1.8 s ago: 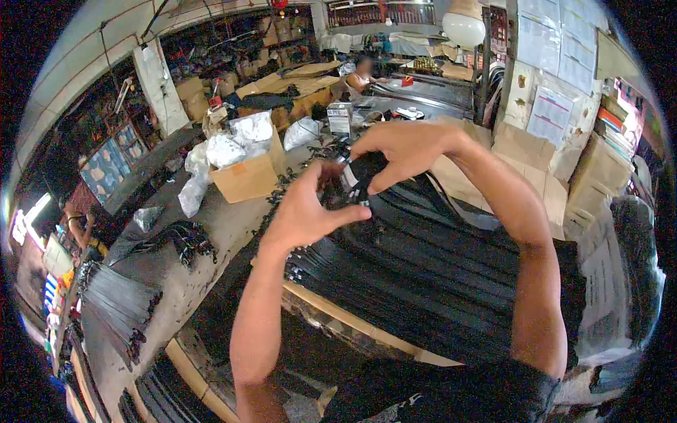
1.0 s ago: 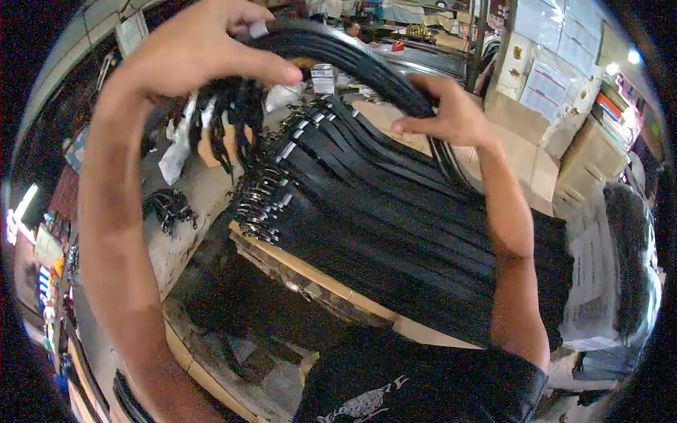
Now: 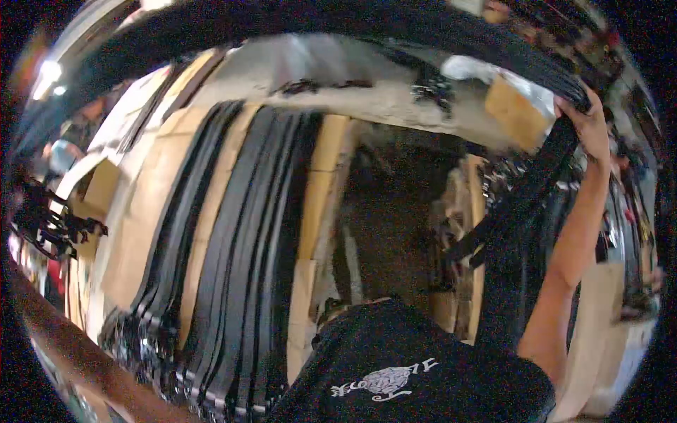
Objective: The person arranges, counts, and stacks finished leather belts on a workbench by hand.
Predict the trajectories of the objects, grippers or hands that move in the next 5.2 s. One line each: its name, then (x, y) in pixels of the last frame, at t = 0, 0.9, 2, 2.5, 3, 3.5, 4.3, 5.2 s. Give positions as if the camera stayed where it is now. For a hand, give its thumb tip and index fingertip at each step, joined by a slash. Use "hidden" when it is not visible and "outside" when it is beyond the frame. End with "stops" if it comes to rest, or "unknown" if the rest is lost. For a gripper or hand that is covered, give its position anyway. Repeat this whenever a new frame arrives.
bundle of black leather belts: (338, 16) (249, 134) (211, 115) (212, 124) (247, 92) (274, 69) (281, 91) (231, 169)
right hand: (556, 99)/(557, 77) outside (471, 67)/(462, 53) (480, 75)/(471, 61) (502, 85)/(494, 70) (496, 83)/(488, 70) (481, 81)/(473, 70) (367, 55)/(357, 51)

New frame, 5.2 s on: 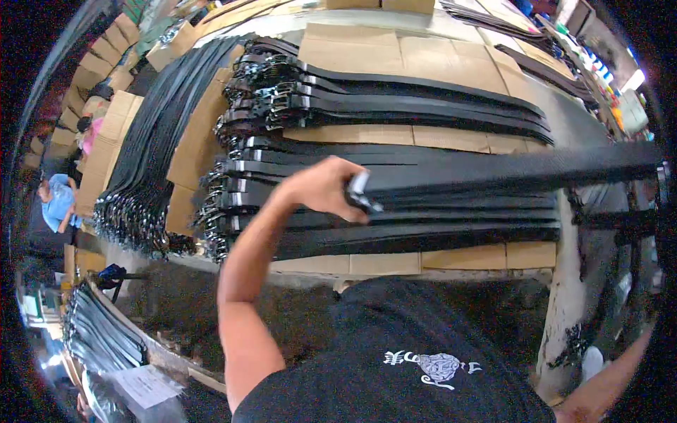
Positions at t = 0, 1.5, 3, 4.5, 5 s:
bundle of black leather belts: (518, 171) (427, 142) (401, 149) hidden hidden
left hand: (358, 223)/(369, 194) (239, 146)/(247, 129) (272, 154)/(277, 134) unknown
right hand: (619, 290)/(622, 277) (549, 174)/(546, 159) (371, 159)/(366, 146) unknown

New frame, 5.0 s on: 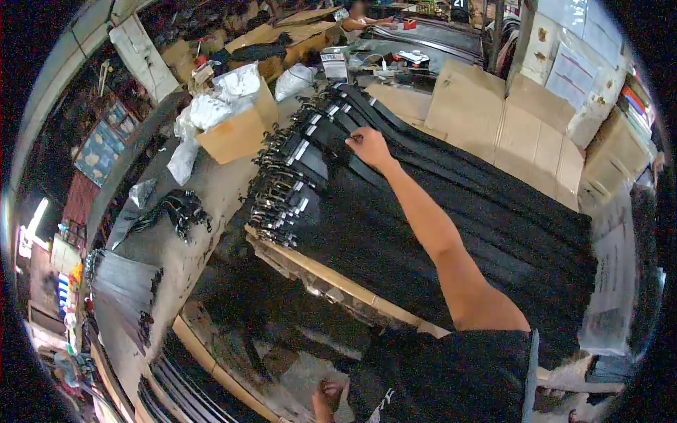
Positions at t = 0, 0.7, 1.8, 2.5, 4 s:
bundle of black leather belts: (455, 157) (433, 144) (426, 101) (429, 175) outside
left hand: (326, 383)/(327, 380) (338, 387)/(331, 381) (294, 248)/(266, 223) (322, 212)/(288, 172) unknown
right hand: (347, 143)/(353, 138) (348, 105)/(358, 94) (369, 63)/(368, 50) (335, 202)/(316, 162) (105, 278)/(98, 288)

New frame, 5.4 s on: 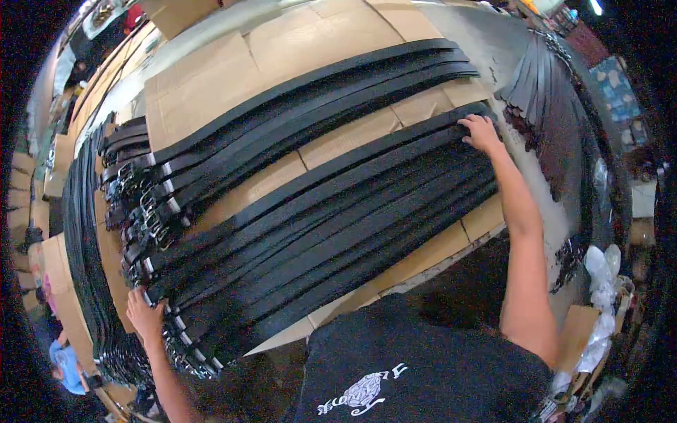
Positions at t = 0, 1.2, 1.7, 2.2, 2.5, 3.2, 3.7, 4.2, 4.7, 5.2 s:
bundle of black leather belts: (323, 203) (322, 187) stops
left hand: (162, 304)/(138, 290) (145, 280)/(140, 269) unknown
right hand: (467, 141)/(462, 121) (394, 290)/(400, 279) unknown

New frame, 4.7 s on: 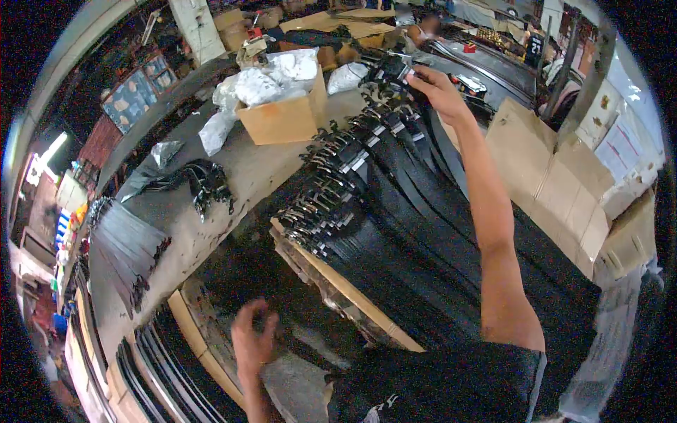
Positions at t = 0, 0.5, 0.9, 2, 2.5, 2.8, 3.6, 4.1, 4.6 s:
bundle of black leather belts: (450, 174) (463, 182) (452, 177) (432, 205) (353, 289) (249, 418) hidden outside outside
left hand: (274, 319)/(263, 306) (317, 284)/(308, 265) (288, 323)/(276, 309) (280, 227)/(256, 188) (237, 269)/(204, 205) outside/(108, 382) unknown
right hand: (406, 80)/(403, 73) (394, 90)/(392, 88) (395, 79)/(399, 79) (331, 192)/(307, 151) (228, 255)/(200, 191) (300, 237)/(196, 163) unknown

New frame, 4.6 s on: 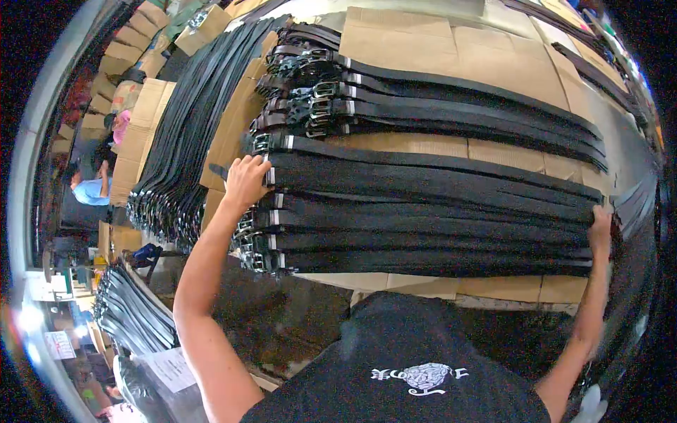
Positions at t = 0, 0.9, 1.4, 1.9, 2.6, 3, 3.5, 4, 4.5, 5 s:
bundle of black leather belts: (439, 187) (437, 188) (458, 188) (443, 189) (428, 189) (420, 190) (425, 192) hidden hidden hidden
left hand: (268, 188)/(267, 168) (266, 191)/(268, 164) (264, 191)/(264, 164) (268, 191)/(259, 164) (256, 194)/(249, 167) (266, 192)/(264, 167) (269, 193)/(273, 170) (338, 242)/(356, 219) (424, 355)/(446, 355) (424, 384)/(442, 380)
right hand: (598, 219)/(596, 206) (591, 216)/(590, 201) (578, 222)/(582, 206) (563, 220)/(573, 202) (386, 202)/(384, 184) (366, 205)/(363, 186) (361, 203)/(363, 188) (463, 323)/(472, 321) outside outside

